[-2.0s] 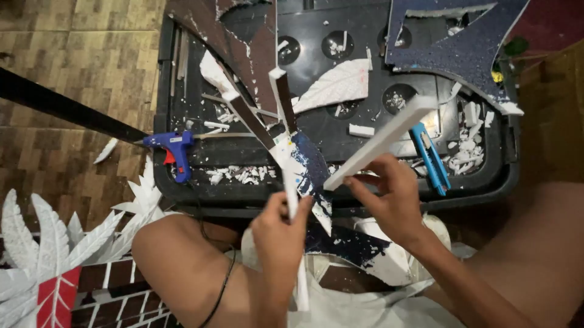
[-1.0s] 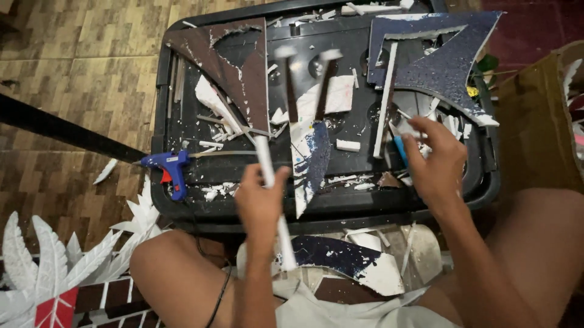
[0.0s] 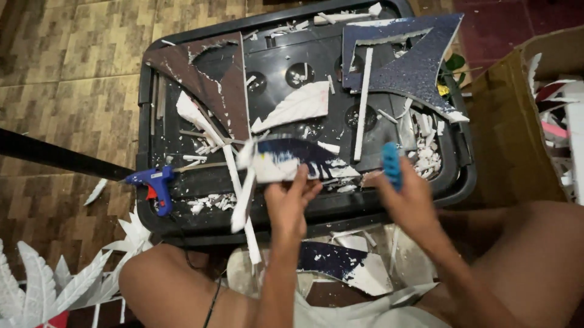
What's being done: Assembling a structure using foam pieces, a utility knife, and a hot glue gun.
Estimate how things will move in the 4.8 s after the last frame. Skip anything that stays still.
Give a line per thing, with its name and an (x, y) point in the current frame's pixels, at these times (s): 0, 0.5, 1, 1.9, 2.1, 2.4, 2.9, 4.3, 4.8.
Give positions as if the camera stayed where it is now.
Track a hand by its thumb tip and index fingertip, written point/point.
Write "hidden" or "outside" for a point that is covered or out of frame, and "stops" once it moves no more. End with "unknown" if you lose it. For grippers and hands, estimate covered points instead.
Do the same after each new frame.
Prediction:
blue and white foam base with two posts: (290, 160) (289, 174) (293, 168) (292, 165) stops
light blue utility knife: (391, 166) (339, 168) (350, 149) (317, 154) (315, 154) (317, 158) (310, 149) (311, 149) (313, 153)
left hand: (302, 165)/(298, 169) (299, 183)/(303, 193) (318, 183)/(313, 160) (312, 184)/(315, 163) (313, 184)/(314, 163) (312, 182)/(314, 163) stops
right hand: (374, 177)/(379, 169) (333, 181)/(335, 162) (352, 170)/(347, 153) (338, 196)/(332, 165) (339, 198)/(332, 164) (338, 197)/(334, 164) (339, 185)/(334, 157) (337, 184)/(332, 156) (339, 195)/(334, 166)

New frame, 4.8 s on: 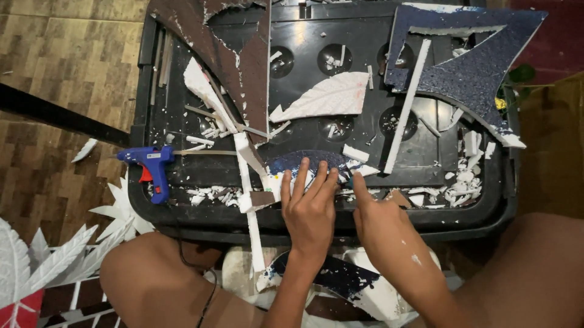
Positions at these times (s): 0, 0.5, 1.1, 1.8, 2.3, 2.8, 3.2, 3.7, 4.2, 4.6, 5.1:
light blue utility knife: (353, 185) (357, 195) (360, 206) (354, 186) (354, 187) (352, 179) (352, 177) (351, 181) (354, 187) (355, 195) (358, 203)
right hand: (360, 213)/(358, 177) (361, 229)/(362, 185) (362, 244)/(365, 197) (359, 210)/(358, 174) (358, 206)/(359, 172) (358, 204)/(358, 172) (358, 201)/(355, 172) (360, 207)/(357, 173) (365, 214)/(359, 176) (366, 226)/(363, 188) (369, 233)/(366, 197)

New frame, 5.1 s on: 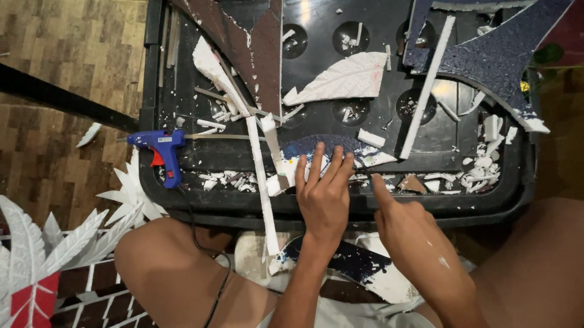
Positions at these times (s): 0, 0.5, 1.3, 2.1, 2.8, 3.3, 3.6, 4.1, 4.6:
blue and white foam base with two posts: (320, 155) (320, 160) (375, 222) (378, 252) (326, 175) stops
white foam strip with brown side: (263, 186) (263, 186) (263, 186) (263, 186) (257, 188) (240, 185) (264, 201) (312, 184) (314, 194)
white foam strip with brown side: (428, 87) (428, 87) (428, 87) (428, 87) (428, 87) (451, 69) (460, 88) (426, 92) (379, 105)
light blue utility knife: (375, 189) (421, 197) (512, 196) (475, 196) (479, 154) (484, 166) (487, 175) stops
small pointed foam offcut: (379, 159) (565, 124) (560, 128) stops
left hand: (345, 174)/(351, 156) (347, 178)/(355, 159) (377, 235)/(367, 201) (386, 259)/(375, 230) (284, 226)/(288, 218) (247, 209)/(234, 200) (276, 225)/(258, 222) (311, 228)/(303, 215) (314, 218)/(320, 202)
right hand: (384, 219)/(381, 182) (433, 232)/(424, 185) (488, 201)/(503, 220) (424, 202)/(424, 195) (459, 155)/(487, 138) (441, 129)/(438, 124) (414, 157)/(398, 135) (393, 163)/(377, 144) (385, 166)/(369, 153)

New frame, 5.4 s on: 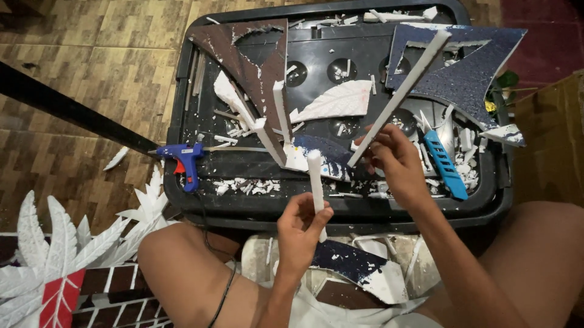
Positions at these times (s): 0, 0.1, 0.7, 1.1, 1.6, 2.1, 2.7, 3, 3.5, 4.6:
white foam strip with brown side: (318, 196) (319, 198) (319, 183) (330, 146) (351, 141) (363, 141) (360, 141) (358, 141) (360, 143) (369, 140)
white foam strip with brown side: (398, 98) (397, 96) (405, 99) (390, 95) (378, 106) (373, 99) (381, 100) (381, 108) stops
left hand: (330, 214)/(320, 199) (333, 217)/(318, 202) (351, 197)/(330, 183) (359, 163)/(338, 148) (363, 168)/(347, 153) (351, 174)/(347, 160) stops
right hand: (374, 146)/(365, 131) (373, 142)/(364, 129) (378, 144)/(369, 126) (362, 147)/(368, 131) (358, 153)/(361, 136) (353, 155)/(355, 138) (360, 157)/(359, 139) stops

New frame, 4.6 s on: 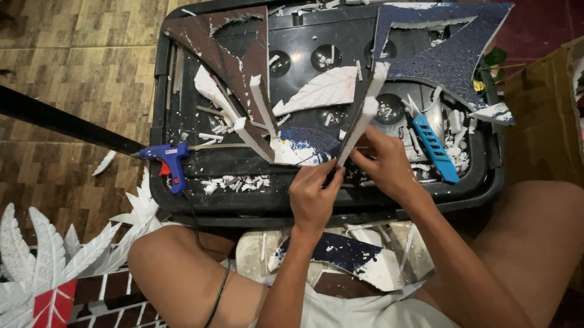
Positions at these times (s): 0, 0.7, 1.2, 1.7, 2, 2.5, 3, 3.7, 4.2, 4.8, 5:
blue and white foam base with two posts: (306, 148) (306, 148) (306, 148) (306, 148) (306, 148) (306, 148) (319, 148) stops
white foam strip with brown side: (356, 134) (356, 131) (356, 131) (355, 134) (353, 150) (316, 102) (339, 95) (314, 127) (304, 125) (301, 135) (306, 130)
white foam strip with brown side: (366, 97) (366, 96) (363, 97) (366, 96) (371, 96) (355, 71) (340, 84) stops
left hand: (342, 168)/(335, 159) (343, 168)/(335, 158) (342, 167)/(335, 157) (342, 167)/(335, 158) (327, 169)/(319, 160) (323, 169)/(306, 164) (329, 174)/(318, 169) (300, 169)/(292, 154) (309, 164)/(291, 148) (293, 148)/(291, 122) (300, 149)/(296, 125)
right hand: (348, 151)/(347, 129) (348, 152)/(348, 137) (347, 151)/(349, 140) (348, 149)/(349, 136) (351, 147)/(354, 136) (341, 152)/(343, 135) (314, 162)/(322, 137) (306, 160)/(304, 148) (305, 161)/(299, 144) (302, 163)/(298, 150) (302, 163)/(300, 151)

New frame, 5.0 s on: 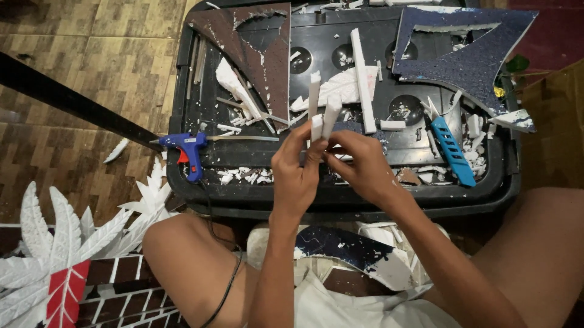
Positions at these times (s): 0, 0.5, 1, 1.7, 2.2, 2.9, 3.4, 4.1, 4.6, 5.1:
blue and white foam base with two posts: (345, 141) (344, 145) (346, 145) (345, 146) (346, 147) (337, 154) (336, 156) (335, 155) (335, 152) (336, 147)
white foam strip with brown side: (328, 124) (327, 125) (321, 126) (325, 126) (331, 125) (332, 130) (336, 129) (337, 121) (334, 120) (333, 136)
light blue utility knife: (452, 150) (452, 150) (452, 150) (444, 135) (468, 129) (368, 180) (356, 189) (353, 179) (358, 184) (368, 187)
left hand: (323, 141)/(320, 117) (322, 139)/(321, 121) (319, 141)/(319, 125) (327, 145)/(319, 127) (329, 147)/(321, 127) (329, 151)/(321, 129) (332, 151)/(324, 130) (331, 149)/(325, 128) (330, 147)/(324, 128) (315, 157)/(287, 128)
right hand: (321, 157)/(320, 145) (347, 151)/(345, 131) (324, 160)/(321, 139) (438, 145)/(464, 125) (462, 142)/(477, 137) (364, 200)/(370, 160) (352, 209)/(343, 167) (351, 198)/(344, 157) (356, 206)/(350, 163) (367, 206)/(361, 166)

